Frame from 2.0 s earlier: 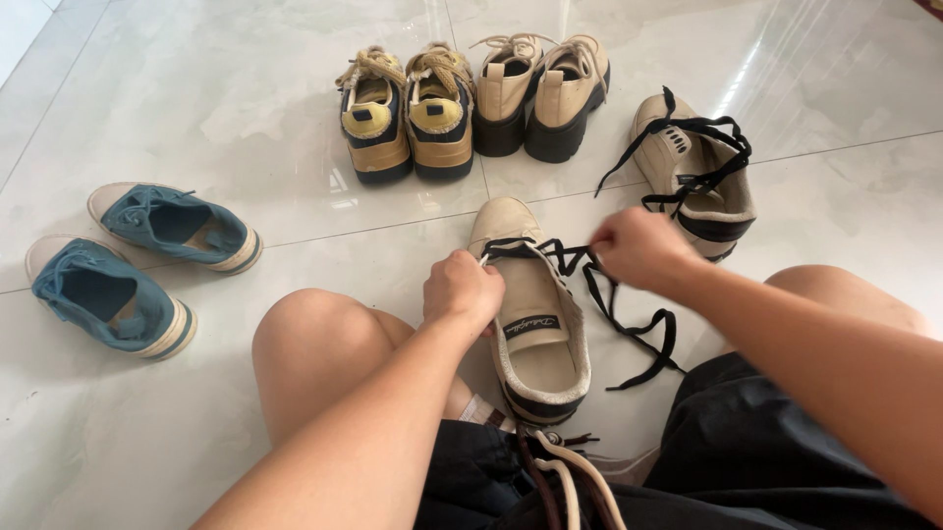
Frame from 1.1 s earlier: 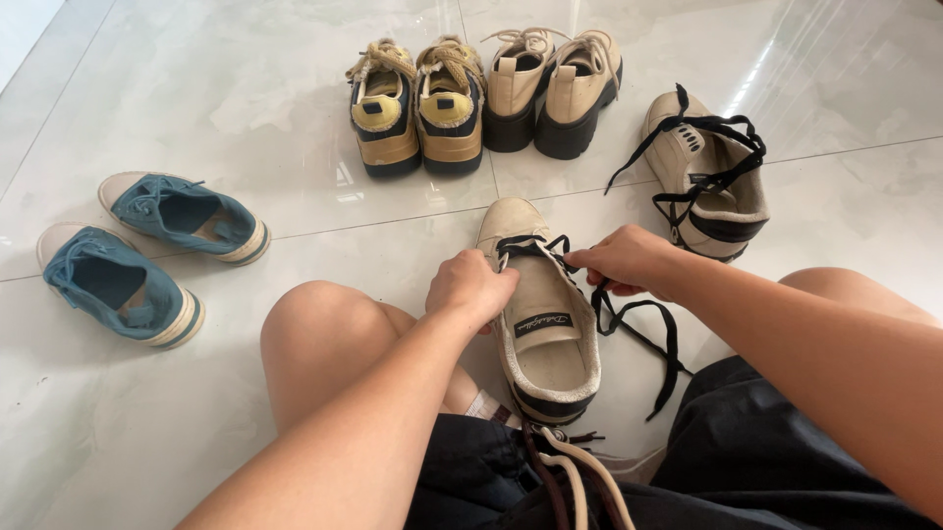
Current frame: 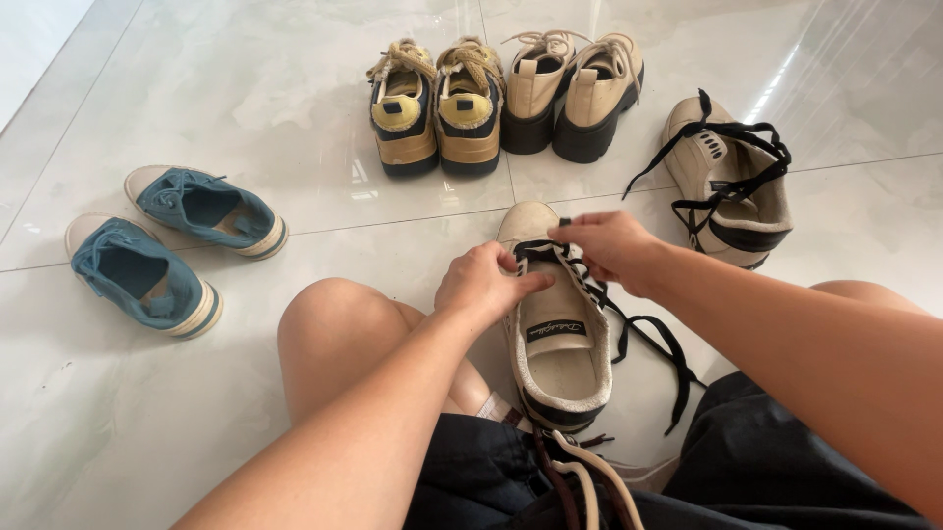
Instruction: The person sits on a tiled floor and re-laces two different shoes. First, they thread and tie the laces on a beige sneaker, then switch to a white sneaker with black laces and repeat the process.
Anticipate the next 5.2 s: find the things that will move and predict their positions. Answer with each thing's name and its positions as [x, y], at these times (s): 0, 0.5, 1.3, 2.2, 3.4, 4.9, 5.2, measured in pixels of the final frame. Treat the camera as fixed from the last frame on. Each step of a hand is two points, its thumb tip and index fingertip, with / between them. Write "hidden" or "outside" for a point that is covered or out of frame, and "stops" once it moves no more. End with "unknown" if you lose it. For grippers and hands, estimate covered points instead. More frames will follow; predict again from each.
black shoelace: [581, 268] [566, 228] [544, 241] [574, 250] [547, 249] [562, 253] [539, 254]
left hand: [549, 288]/[510, 274] [560, 231]/[530, 215] [531, 130]/[543, 134] [518, 173]/[509, 171] [509, 277]/[520, 277] [505, 274]/[500, 266] [400, 234]/[407, 244]
right hand: [547, 229]/[558, 238] [553, 57]/[539, 70] [545, 185]/[529, 157] [539, 176]/[521, 150] [543, 264]/[546, 264] [567, 283]/[599, 246] [581, 277]/[598, 250]

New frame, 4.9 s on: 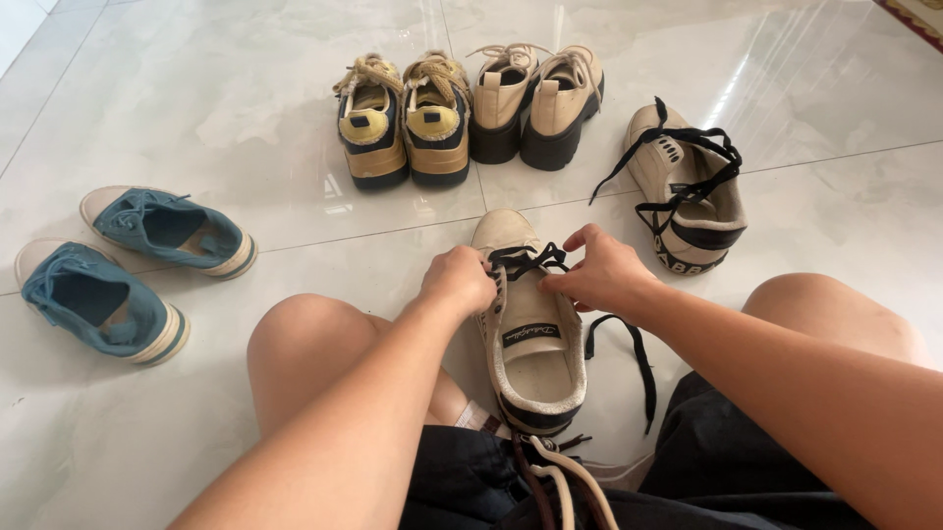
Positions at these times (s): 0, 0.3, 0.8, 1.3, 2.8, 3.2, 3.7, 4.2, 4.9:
black shoelace: [539, 259] [517, 260] [519, 258] [521, 260] [543, 267] [549, 266] [564, 266] [575, 260] [559, 269]
left hand: [484, 281]/[479, 273] [378, 245]/[385, 255] [451, 223]/[454, 219] [491, 268]/[481, 278] [531, 273]/[529, 269] [532, 279]/[519, 237] [503, 283]/[479, 251] [494, 285]/[474, 255] [495, 287]/[477, 260]
right hand: [544, 289]/[574, 251] [558, 282]/[574, 254] [540, 291]/[568, 270] [552, 270]/[555, 273] [549, 258]/[543, 274] [568, 255]/[564, 263] [606, 242]/[612, 253] [653, 244]/[649, 257] [579, 274]/[580, 277]

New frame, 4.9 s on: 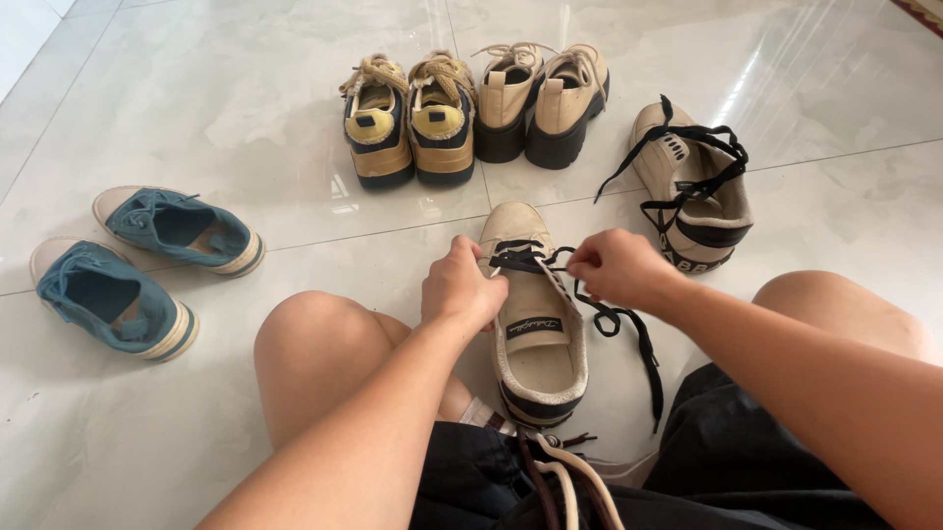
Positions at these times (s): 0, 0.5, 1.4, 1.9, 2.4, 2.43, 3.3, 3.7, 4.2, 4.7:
black shoelace: [558, 266] [569, 281] [553, 259] [532, 263] [560, 250] [560, 249] [527, 254] [519, 248] [513, 244] [508, 257]
left hand: [494, 285]/[476, 258] [498, 286]/[486, 273] [530, 281]/[515, 258] [494, 177]/[503, 192] [339, 196]/[356, 202] [347, 194]/[363, 201] [509, 177]/[496, 189] [521, 294]/[493, 288] [490, 287]/[499, 284] [471, 275]/[484, 275]
right hand: [579, 271]/[580, 274] [576, 284]/[586, 285] [535, 189]/[534, 200] [508, 204]/[496, 200] [598, 213]/[595, 221] [598, 213]/[596, 220] [517, 195]/[503, 185] [530, 234]/[536, 244] [517, 278]/[514, 275] [515, 296]/[521, 264]

